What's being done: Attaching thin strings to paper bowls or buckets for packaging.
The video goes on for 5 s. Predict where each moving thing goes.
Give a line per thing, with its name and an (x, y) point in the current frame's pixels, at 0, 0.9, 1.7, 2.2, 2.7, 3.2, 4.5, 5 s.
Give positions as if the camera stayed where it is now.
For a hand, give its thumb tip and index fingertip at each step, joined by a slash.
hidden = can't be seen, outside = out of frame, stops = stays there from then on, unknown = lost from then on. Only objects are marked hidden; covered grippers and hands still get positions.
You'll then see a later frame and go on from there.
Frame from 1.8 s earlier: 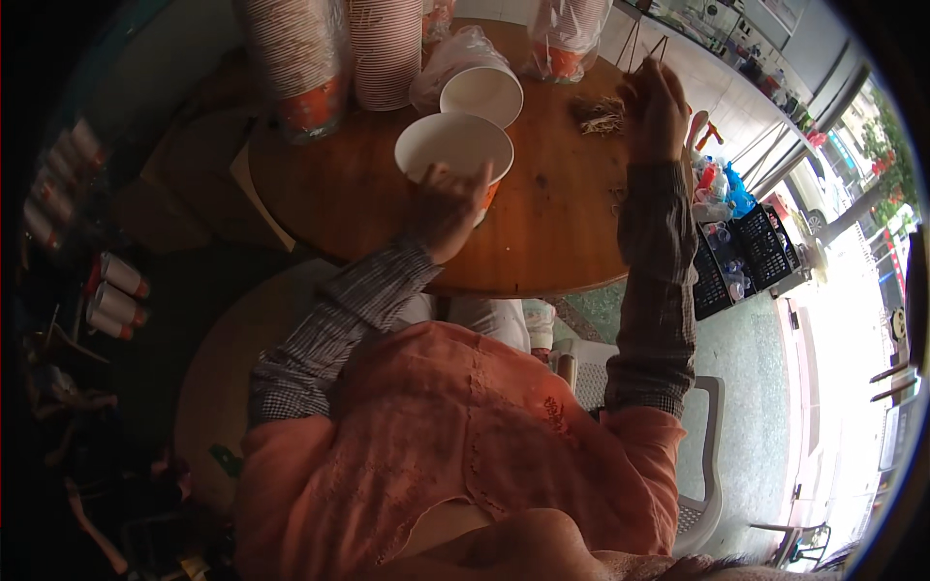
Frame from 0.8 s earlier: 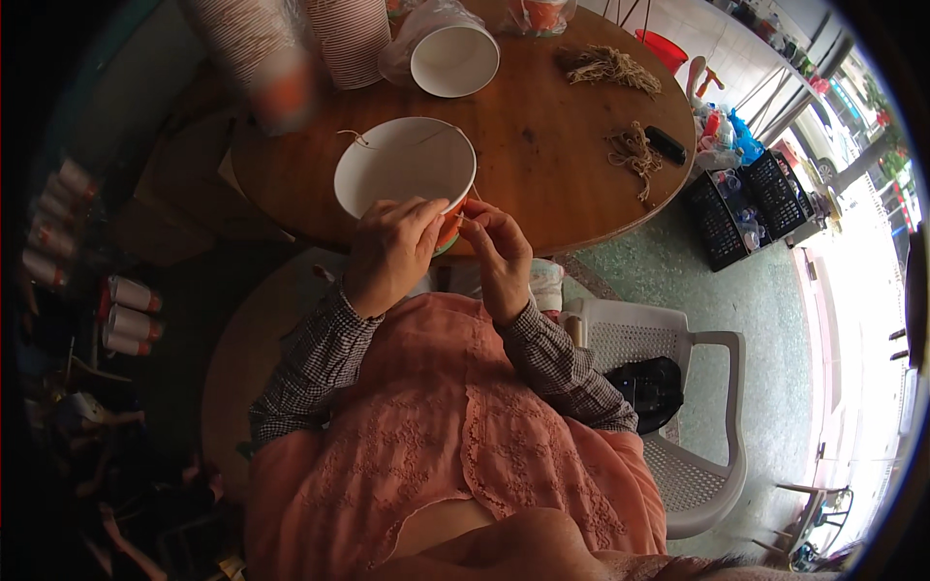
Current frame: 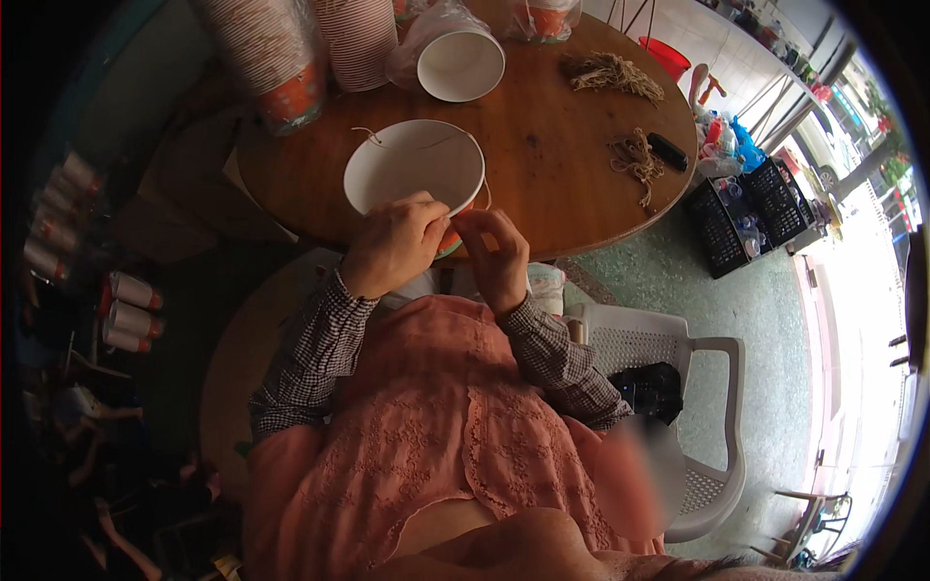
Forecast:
thin twine string: (485, 192) (434, 173) (445, 177) (457, 187) (458, 180) (440, 170) stops
left hand: (444, 218)/(445, 212) (426, 175)/(422, 169) (448, 189)/(446, 182) (446, 187)/(446, 183) (444, 193)/(442, 188) (442, 174)/(451, 175) (431, 178)/(434, 163) (425, 184)/(433, 170)
right hand: (464, 224)/(470, 213) (451, 186)/(450, 173) (458, 170)/(462, 159) (476, 186)/(480, 169) (495, 159)/(489, 158) (450, 173)/(449, 163) (458, 173)/(456, 170) (450, 183)/(444, 183)

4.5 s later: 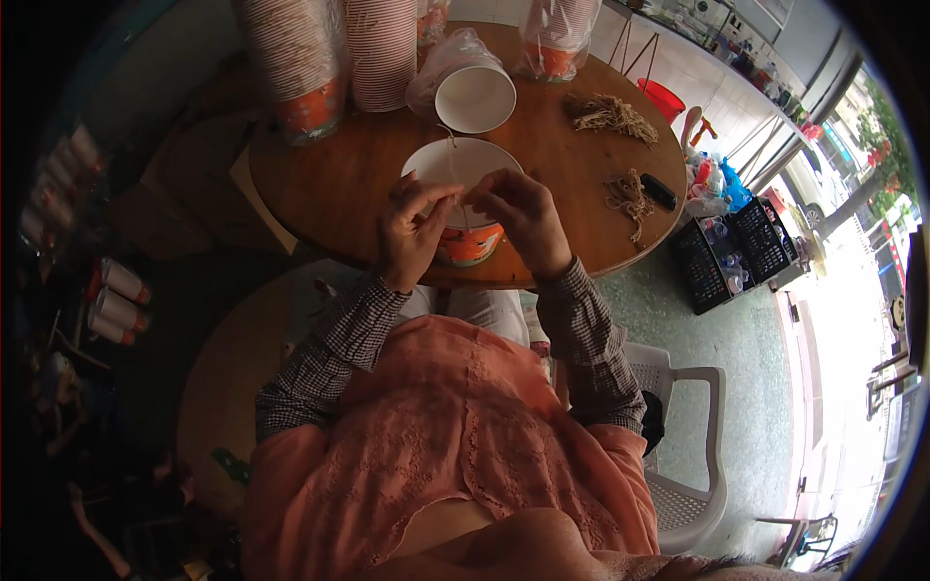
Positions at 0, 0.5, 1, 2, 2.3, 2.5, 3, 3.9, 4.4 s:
orange paper bucket: (462, 196) (456, 201) (448, 202) (479, 199) (478, 194) (477, 198) (475, 202) (461, 201) (442, 196)
thin twine string: (461, 192) (462, 198) (459, 195) (478, 193) (482, 177) (480, 179) (480, 184) (477, 188) (473, 201)
left hand: (454, 200)/(459, 186) (448, 204)/(459, 192) (447, 200)/(457, 188) (474, 191)/(481, 191) (478, 192)/(485, 192) (481, 196)/(488, 195) (472, 191)/(477, 190) (471, 193)/(474, 186) (464, 185)/(478, 192)
right hand: (480, 197)/(478, 195) (470, 206)/(464, 205) (470, 200)/(463, 200) (492, 193)/(493, 187) (495, 190)/(493, 185) (497, 186)/(494, 183) (485, 204)/(487, 199) (488, 203)/(491, 197) (483, 201)/(488, 190)

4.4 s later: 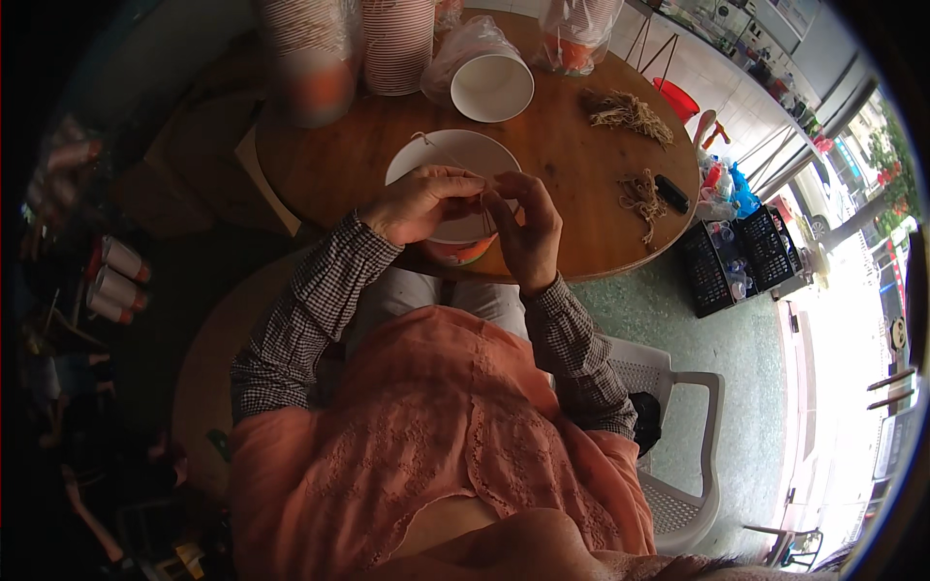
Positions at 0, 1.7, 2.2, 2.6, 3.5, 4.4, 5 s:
orange paper bucket: (452, 189) (471, 200) (467, 196) (461, 192) (482, 162) outside outside
thin twine string: (484, 196) (471, 193) (474, 177) (504, 181) (468, 200) hidden hidden
left hand: (476, 179)/(490, 186) (455, 251)/(454, 247) (446, 172)/(451, 164) (476, 209)/(472, 209) (452, 175)/(445, 165) outside outside
right hand: (494, 197)/(500, 186) (496, 204)/(494, 197) (492, 167)/(491, 167) (530, 145)/(531, 132) (503, 252)/(500, 225) (525, 246)/(523, 237) unknown

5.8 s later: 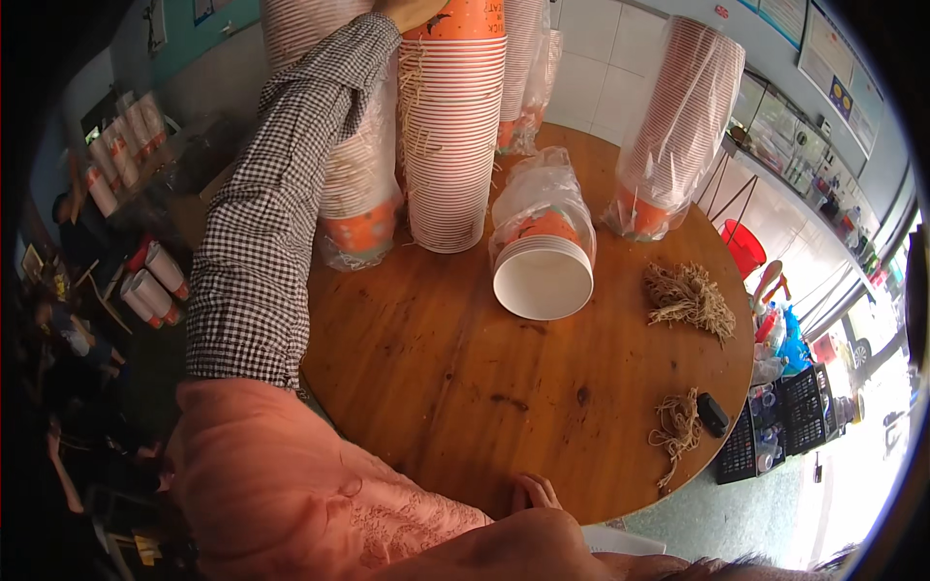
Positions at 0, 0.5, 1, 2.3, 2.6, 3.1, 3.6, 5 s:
orange paper bucket: (543, 282) (543, 282) (547, 275) (557, 299) (518, 361) (459, 381) stops
thin twine string: hidden hidden hidden hidden hidden hidden (598, 472) (572, 478)
small tangle of twine strings: (677, 424) (677, 424) (677, 424) (677, 424) (677, 424) (677, 424) (659, 457) (638, 469)
left hand: outside (496, 266)/(489, 251) (509, 283)/(499, 272) (478, 285)/(457, 250) (465, 337)/(467, 320) (424, 350)/(418, 326) (517, 480)/(535, 472) (502, 484)/(496, 487)
right hand: (523, 485)/(521, 475) (578, 365)/(581, 356) (578, 298)/(590, 301) (592, 340)/(614, 317) (572, 389)/(585, 366) (640, 444)/(645, 436) (544, 485)/(547, 482) (511, 496)/(513, 491)

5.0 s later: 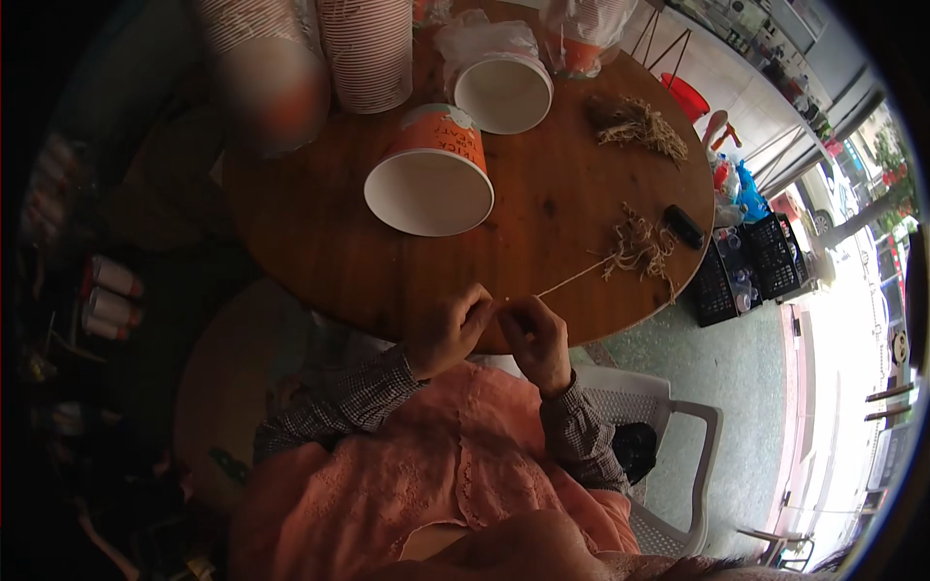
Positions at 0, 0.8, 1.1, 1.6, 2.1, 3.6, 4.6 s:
orange paper bucket: (430, 174) (430, 174) (430, 174) (430, 174) (430, 174) (452, 225) (439, 209)
thin twine string: (567, 282) (558, 283) (558, 286) (559, 286) (569, 276) (563, 272) (541, 290)
left hand: (495, 304)/(490, 311) (489, 306)/(485, 306) (488, 308)/(484, 308) (481, 306)/(478, 304) (494, 291)/(493, 284) (440, 279)/(478, 239) (445, 249)/(449, 235)
right hand: (508, 317)/(509, 311) (502, 314)/(503, 309) (500, 315)/(502, 309) (505, 313)/(508, 309) (518, 295)/(519, 290) (526, 285)/(524, 276) (471, 307)/(474, 299)

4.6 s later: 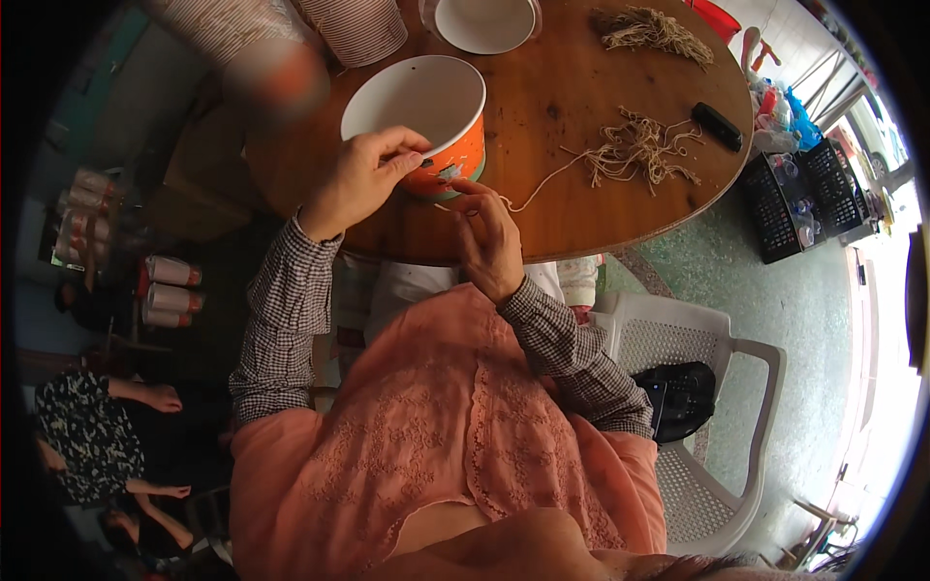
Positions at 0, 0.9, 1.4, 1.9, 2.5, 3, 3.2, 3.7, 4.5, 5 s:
orange paper bucket: (417, 123) (419, 122) (408, 121) (408, 121) (397, 126) (396, 123) (387, 122) (390, 131) (408, 132) (430, 141)
thin twine string: (538, 189) (526, 171) (533, 183) (529, 183) (531, 184) (537, 180) (543, 158) (540, 162) (491, 142) (495, 135)
small tangle of twine strings: (636, 148) (636, 148) (636, 148) (636, 148) (636, 148) (636, 148) (635, 153) (624, 168) stops
left hand: (421, 156)/(426, 144) (424, 142)/(423, 133) (432, 131)/(434, 121) (421, 127)/(428, 114) (419, 145)/(425, 136) (421, 148)/(419, 144) (414, 136)/(410, 135) (435, 129)/(432, 113) (457, 103)/(460, 104) (485, 140)/(492, 136)
right hand: (462, 214)/(463, 205) (432, 213)/(428, 194) (449, 195)/(450, 186) (447, 199)/(447, 185) (451, 156)/(452, 158) (455, 159)/(466, 147) (464, 150)/(467, 128) (450, 127)/(447, 126) (506, 143)/(505, 135) (500, 121)/(495, 109)

